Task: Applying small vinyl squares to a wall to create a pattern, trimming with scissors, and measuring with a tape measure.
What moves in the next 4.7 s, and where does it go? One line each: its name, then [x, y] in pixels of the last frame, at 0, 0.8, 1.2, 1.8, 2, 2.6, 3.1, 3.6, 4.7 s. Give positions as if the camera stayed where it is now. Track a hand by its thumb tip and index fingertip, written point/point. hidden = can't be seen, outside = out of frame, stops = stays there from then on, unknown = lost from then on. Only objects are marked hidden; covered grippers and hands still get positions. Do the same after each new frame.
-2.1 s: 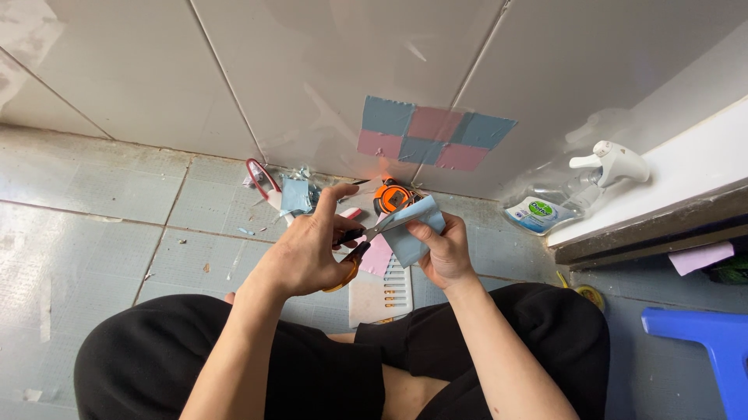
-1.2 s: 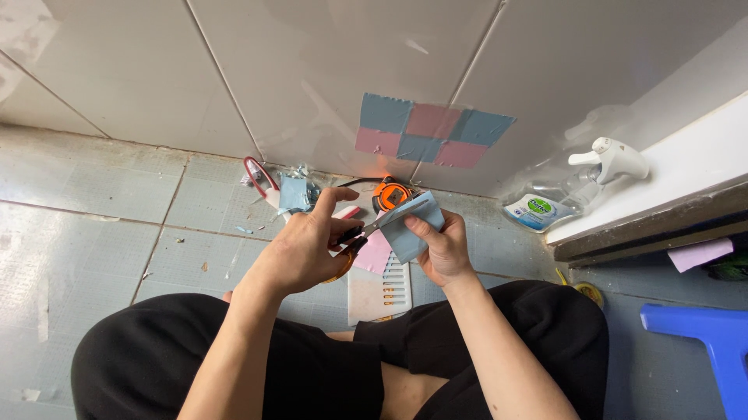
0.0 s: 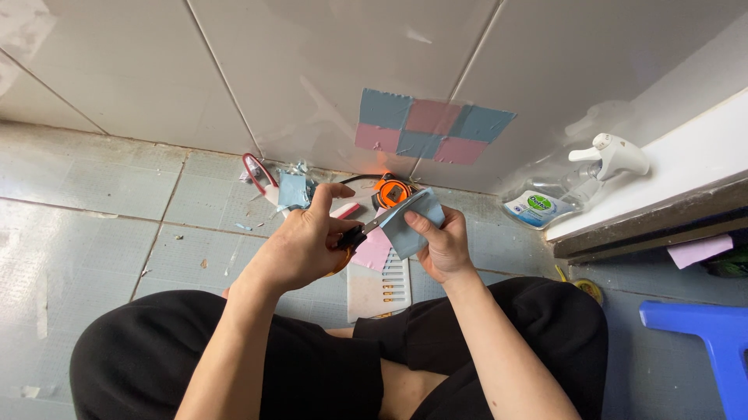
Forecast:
blue vinyl square: [411, 223] [414, 224] [415, 223] [426, 214] [424, 215] [411, 223] [399, 233] [406, 226] [397, 234]
right hand: [400, 211]/[416, 220] [404, 209]/[413, 210] [406, 208]/[411, 205] [422, 203]/[426, 200] [418, 204]/[425, 201] [403, 213]/[412, 212] [390, 222]/[396, 218] [397, 214]/[405, 216] [386, 220]/[392, 217]

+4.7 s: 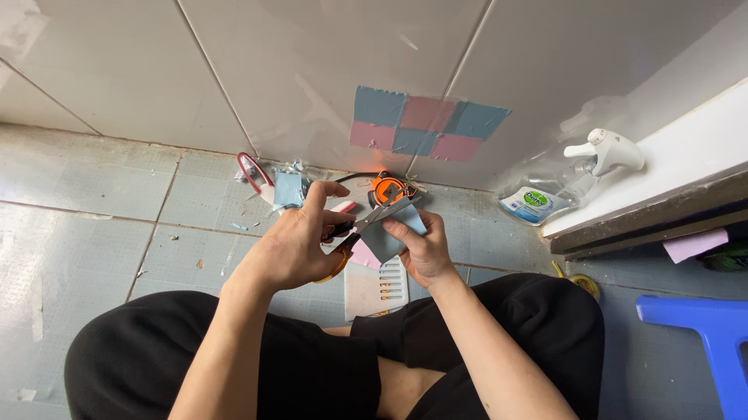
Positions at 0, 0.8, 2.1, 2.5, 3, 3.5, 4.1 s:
orange-handled scissors: [355, 229] [352, 229] [353, 208] [353, 225] [364, 252] [363, 257] [368, 259]
blue vinyl square: [393, 232] [391, 228] [393, 227] [432, 207] [475, 227] [429, 205] [431, 200]
piece of clear tape: hidden hidden [334, 199] [355, 208] hidden hidden [343, 224]
left hand: [345, 254]/[345, 199] [341, 254]/[344, 205] [343, 245]/[337, 199] [348, 251]/[343, 211] [360, 272]/[364, 238] [348, 254]/[351, 231] [347, 244]/[356, 225]
right hand: [382, 219]/[388, 216] [380, 220]/[391, 222] [384, 219]/[392, 219] [443, 192]/[403, 198] [456, 206]/[407, 189] [433, 211]/[443, 174] [442, 202]/[435, 185]

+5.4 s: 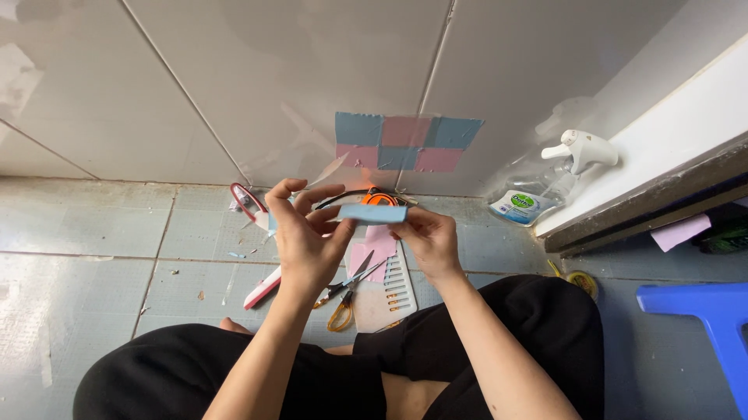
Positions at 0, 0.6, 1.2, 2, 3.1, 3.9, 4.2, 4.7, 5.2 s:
blue vinyl square: [373, 213] [454, 141] [462, 144] [502, 123] [464, 126] [464, 127] [457, 134] [463, 128] [456, 137]
piece of clear tape: [327, 171] [388, 229] [377, 220] [394, 175] [399, 152] [401, 151] [395, 152] [395, 154] [393, 160]
left hand: [357, 219]/[304, 185] [388, 238]/[371, 219] [364, 220]/[351, 198] [383, 175]/[378, 173] [391, 164]/[382, 165] [394, 157]/[374, 169] [382, 158]/[368, 173] [386, 159]/[369, 174] [383, 169]/[366, 189]
right hand: [386, 219]/[390, 222] [440, 206]/[444, 164] [386, 235]/[444, 168] [412, 182]/[485, 144] [416, 159]/[475, 139] [414, 159]/[474, 141] [409, 156]/[474, 142] [408, 156]/[476, 140] [403, 168]/[469, 148]

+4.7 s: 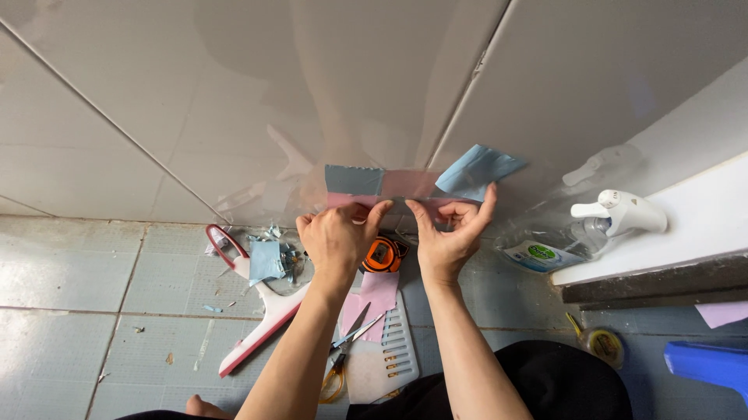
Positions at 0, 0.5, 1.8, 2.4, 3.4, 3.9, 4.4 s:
blue vinyl square: [478, 171] [468, 178] [470, 187] [474, 183] [432, 214] [483, 195] [396, 218]
white comb-shaped scraper: [382, 357] [382, 357] [382, 357] [379, 361] [374, 326] [404, 281] [356, 337]
pink vinyl square: [380, 288] [380, 288] [380, 288] [380, 288] [310, 329] [322, 261] [378, 315]
pink vinyl square: [363, 320] [363, 320] [363, 320] [363, 320] [354, 337] [374, 285] [327, 366]
left hand: [387, 203]/[367, 217] [384, 212]/[364, 232] [382, 218]/[364, 226] [413, 331]/[420, 329] [343, 309]/[329, 265] [313, 269]/[310, 255] [373, 303]/[378, 287]
right hand: [412, 200]/[493, 186] [406, 210]/[483, 192] [424, 204]/[492, 192] [438, 221]/[498, 201] [407, 302]/[455, 219] [434, 267]/[494, 215] [392, 289]/[412, 235]

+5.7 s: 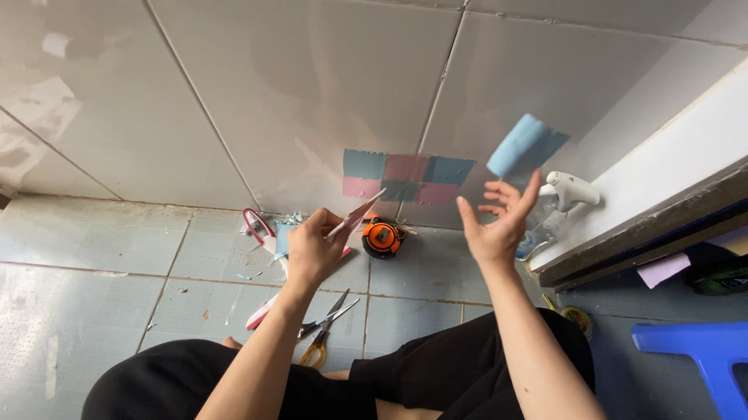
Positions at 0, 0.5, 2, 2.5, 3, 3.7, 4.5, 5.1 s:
blue vinyl square: [520, 146] [461, 159] [456, 162] [457, 162] [454, 161] [455, 160] [458, 157] [525, 158]
white comb-shaped scraper: [354, 217] [370, 198] [374, 200] [371, 204] [367, 206] [376, 201] [384, 202] [344, 210]
left hand: [351, 230]/[342, 223] [359, 206]/[362, 199] [359, 211]/[363, 202] [359, 215]/[362, 207] [359, 213]/[360, 209] [361, 207]/[374, 197] [380, 205]/[387, 199] [377, 214]/[387, 209]
right hand: [461, 198]/[540, 172] [415, 196]/[481, 168] [417, 196]/[476, 171] [417, 198]/[476, 170] [416, 197]/[472, 170] [416, 196]/[473, 170] [412, 190]/[476, 167] [460, 197]/[533, 186]

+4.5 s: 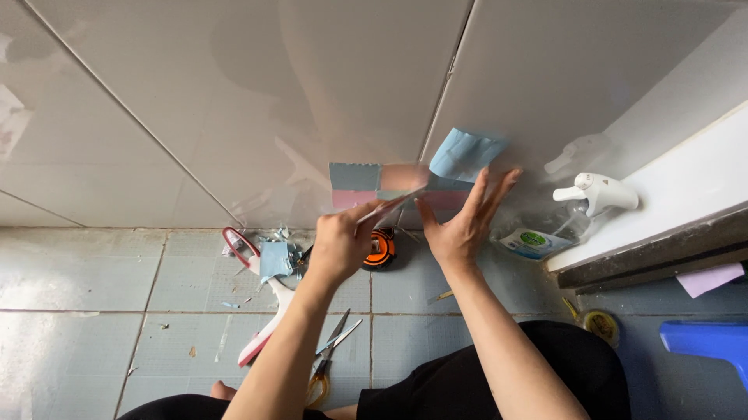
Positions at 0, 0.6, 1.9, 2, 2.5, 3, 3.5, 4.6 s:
blue vinyl square: [465, 155] [547, 153] [480, 273] [469, 269] [455, 271] [440, 318] [438, 320] [491, 324]
white comb-shaped scraper: [382, 211] [337, 222] [337, 348] stops
orange tape measure: [378, 247] [378, 247] [371, 249] [372, 245] [391, 274] [350, 380] [367, 354] [290, 306]
left hand: [377, 216]/[384, 208] [374, 226]/[386, 219] [398, 276]/[366, 229] [387, 270]/[370, 229] [385, 295]/[404, 230] [347, 366]/[367, 296] [364, 376]/[385, 308] [313, 322]/[301, 249]
right hand: [413, 195]/[489, 167] [469, 201]/[557, 187] [494, 227]/[483, 240] [477, 228]/[477, 240] [438, 244]/[436, 231] [410, 300]/[396, 289] [422, 289]/[410, 276] [495, 277]/[482, 268]

